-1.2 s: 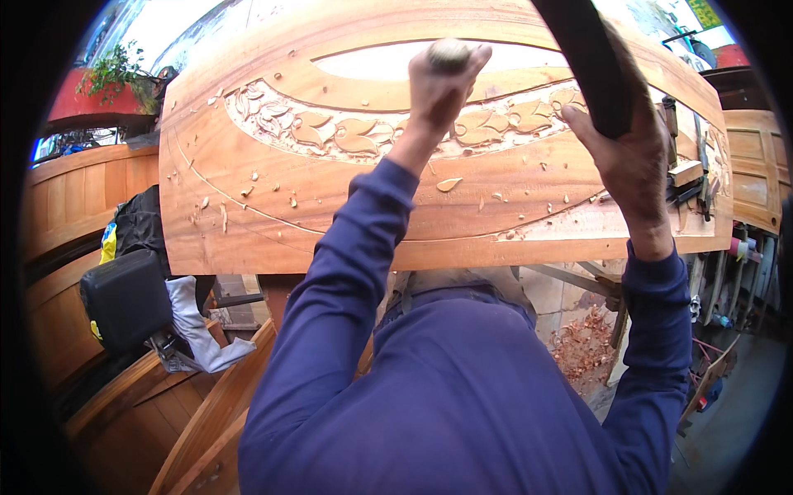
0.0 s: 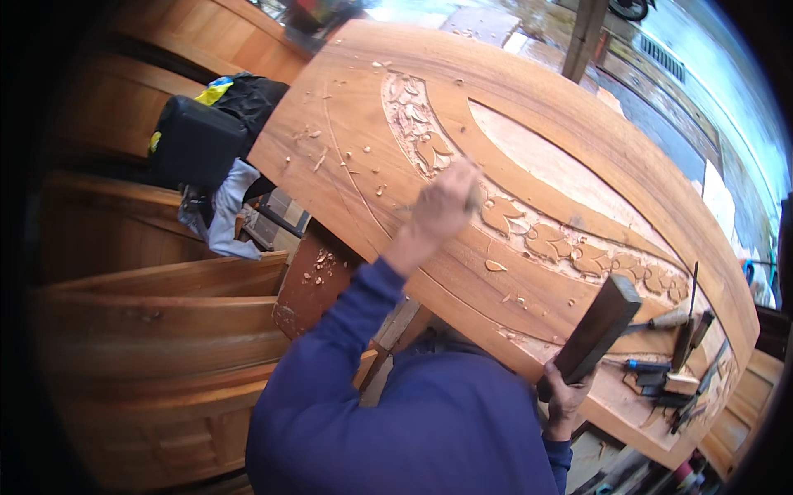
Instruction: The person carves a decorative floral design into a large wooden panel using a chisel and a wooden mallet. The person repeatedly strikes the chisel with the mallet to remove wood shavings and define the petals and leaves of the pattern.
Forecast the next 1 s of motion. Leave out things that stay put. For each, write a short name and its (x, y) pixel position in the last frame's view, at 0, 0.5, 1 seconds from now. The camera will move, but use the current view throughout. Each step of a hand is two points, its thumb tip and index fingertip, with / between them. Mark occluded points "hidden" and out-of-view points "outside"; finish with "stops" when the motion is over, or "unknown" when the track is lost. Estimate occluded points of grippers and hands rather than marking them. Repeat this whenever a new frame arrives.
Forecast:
wooden-handled carving chisel: (472, 198) (337, 252) (353, 256)
dark wooden block mallet: (595, 332) (579, 315) (590, 339)
left hand: (469, 189)/(480, 166) (343, 247)/(339, 241) (373, 263)/(352, 223)

